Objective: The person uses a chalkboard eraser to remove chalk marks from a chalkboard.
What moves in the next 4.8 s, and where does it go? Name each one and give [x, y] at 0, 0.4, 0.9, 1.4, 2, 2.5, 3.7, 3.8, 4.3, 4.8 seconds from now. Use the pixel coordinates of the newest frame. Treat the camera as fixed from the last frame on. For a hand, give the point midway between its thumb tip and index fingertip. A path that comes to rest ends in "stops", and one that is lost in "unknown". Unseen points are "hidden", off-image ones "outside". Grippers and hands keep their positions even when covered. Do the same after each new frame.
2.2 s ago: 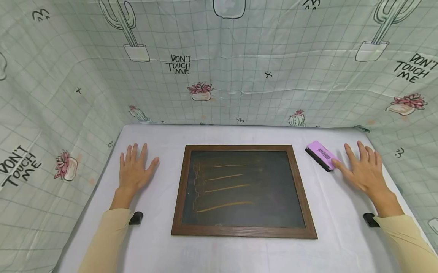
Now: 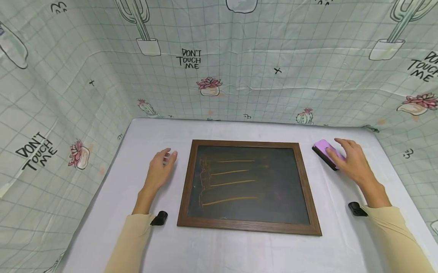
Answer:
purple chalkboard eraser: [328, 154] [328, 154] [327, 152] [327, 152] [327, 153] [323, 150] [304, 150] [302, 151] [292, 152] [283, 154]
left hand: [176, 151] [181, 155] [187, 162] [191, 166] stops
right hand: [331, 145] [325, 146] [323, 148] [325, 149] [324, 151] [320, 149] [302, 151] [300, 151] [289, 152] [279, 154]

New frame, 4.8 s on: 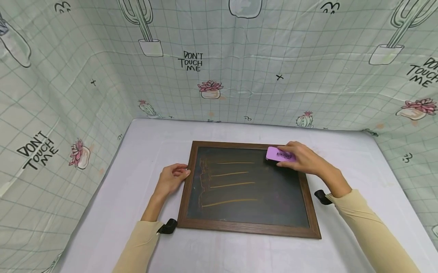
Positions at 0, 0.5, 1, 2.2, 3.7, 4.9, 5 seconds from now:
purple chalkboard eraser: [283, 156] [273, 158] [271, 160] [261, 161] [242, 161] [226, 161] [225, 161]
right hand: [279, 156] [270, 159] [268, 161] [258, 161] [240, 163] [224, 163] [224, 163]

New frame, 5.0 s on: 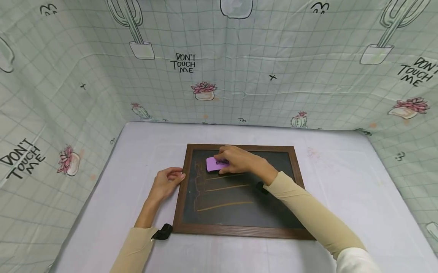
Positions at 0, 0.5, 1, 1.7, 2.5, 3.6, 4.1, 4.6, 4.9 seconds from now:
purple chalkboard eraser: [220, 164] [226, 163] [236, 162] [247, 162] [264, 163] [265, 171] [260, 172] [254, 173] [250, 174]
right hand: [219, 165] [224, 165] [234, 165] [245, 164] [261, 164] [263, 172] [259, 173] [252, 175] [248, 176]

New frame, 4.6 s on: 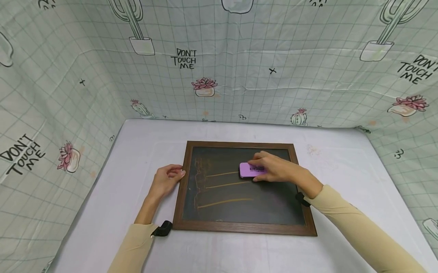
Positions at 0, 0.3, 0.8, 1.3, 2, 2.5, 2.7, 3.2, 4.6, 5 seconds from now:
purple chalkboard eraser: [254, 170] [249, 171] [242, 171] [235, 172] [225, 173] [220, 173] [218, 174] [218, 174] [248, 170] [256, 170]
right hand: [252, 172] [247, 172] [240, 173] [233, 174] [224, 175] [218, 176] [216, 176] [218, 175] [246, 171] [254, 171]

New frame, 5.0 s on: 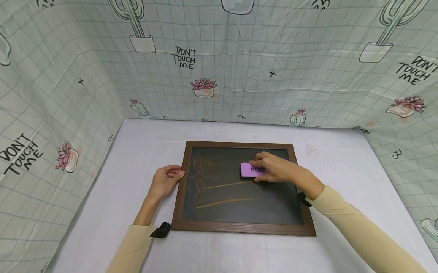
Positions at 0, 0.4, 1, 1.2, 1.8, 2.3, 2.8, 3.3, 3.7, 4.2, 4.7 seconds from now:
purple chalkboard eraser: [255, 170] [262, 169] [269, 175] [269, 177] [268, 180] [264, 181] [260, 182] [254, 183] [248, 183] [238, 183] [231, 185]
right hand: [254, 171] [260, 171] [266, 176] [267, 178] [265, 181] [262, 183] [258, 183] [252, 184] [246, 184] [237, 185] [230, 187]

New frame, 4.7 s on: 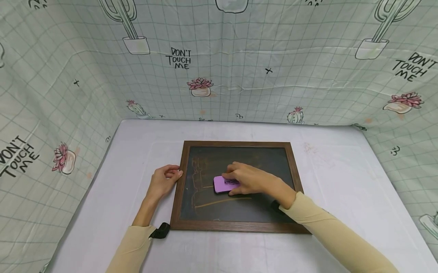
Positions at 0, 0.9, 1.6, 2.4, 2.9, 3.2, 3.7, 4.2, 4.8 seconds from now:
purple chalkboard eraser: [229, 184] [213, 186] [217, 186] [235, 182] [247, 181] [254, 181] [261, 181] [267, 184] [271, 195]
right hand: [228, 186] [213, 188] [216, 187] [234, 183] [246, 182] [252, 182] [259, 182] [265, 186] [268, 196]

